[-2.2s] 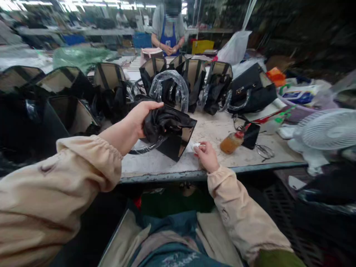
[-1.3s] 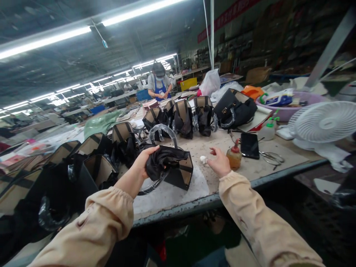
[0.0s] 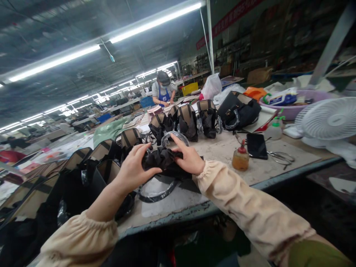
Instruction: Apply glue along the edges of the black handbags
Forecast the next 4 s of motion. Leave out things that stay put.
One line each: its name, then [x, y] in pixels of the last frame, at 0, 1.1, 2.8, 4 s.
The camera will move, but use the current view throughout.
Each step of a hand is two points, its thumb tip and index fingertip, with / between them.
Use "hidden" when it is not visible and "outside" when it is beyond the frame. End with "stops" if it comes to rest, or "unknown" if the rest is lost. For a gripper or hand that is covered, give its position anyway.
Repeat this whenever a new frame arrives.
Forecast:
black handbag with plastic-wrapped handles: [166, 167] [177, 176] [175, 181] [176, 180]
amber glue bottle with red nozzle: [240, 159] [240, 159] [217, 155] [216, 155]
left hand: [163, 168]/[156, 148] [175, 164]/[172, 160] [158, 157]/[160, 156] [159, 156]/[160, 155]
right hand: [177, 159]/[171, 135] [247, 154]/[267, 135] [219, 161]/[217, 154] [222, 160]/[216, 155]

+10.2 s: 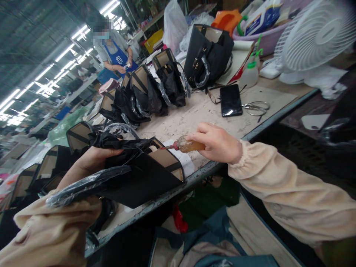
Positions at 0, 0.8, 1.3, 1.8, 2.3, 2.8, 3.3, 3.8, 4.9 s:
amber glue bottle with red nozzle: [188, 144] [191, 145] [190, 145] [195, 152] [191, 149] [194, 153] [194, 151] [196, 153] [196, 154]
right hand: [201, 145]/[188, 141] [202, 145]/[190, 143] [200, 144]/[189, 141] [204, 150]/[194, 151] [200, 147]/[190, 145] [203, 151]/[192, 149] [204, 150]/[192, 147] [206, 152]/[193, 150] [204, 153]/[192, 149]

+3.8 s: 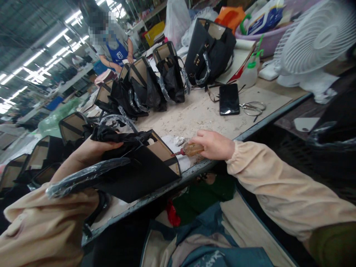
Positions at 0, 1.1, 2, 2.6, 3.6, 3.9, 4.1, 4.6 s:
amber glue bottle with red nozzle: [192, 149] [191, 150] [187, 155] [185, 157] stops
left hand: [125, 144]/[125, 138] [124, 148]/[121, 140] [125, 161]/[124, 153] [127, 160]/[127, 151] [128, 160]/[129, 154] stops
right hand: [202, 149]/[190, 146] [201, 150]/[189, 146] [199, 154]/[189, 149] stops

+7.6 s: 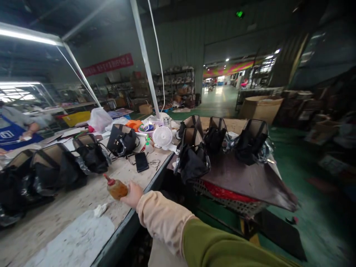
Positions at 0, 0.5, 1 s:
amber glue bottle with red nozzle: [117, 189] [119, 193] [125, 200]

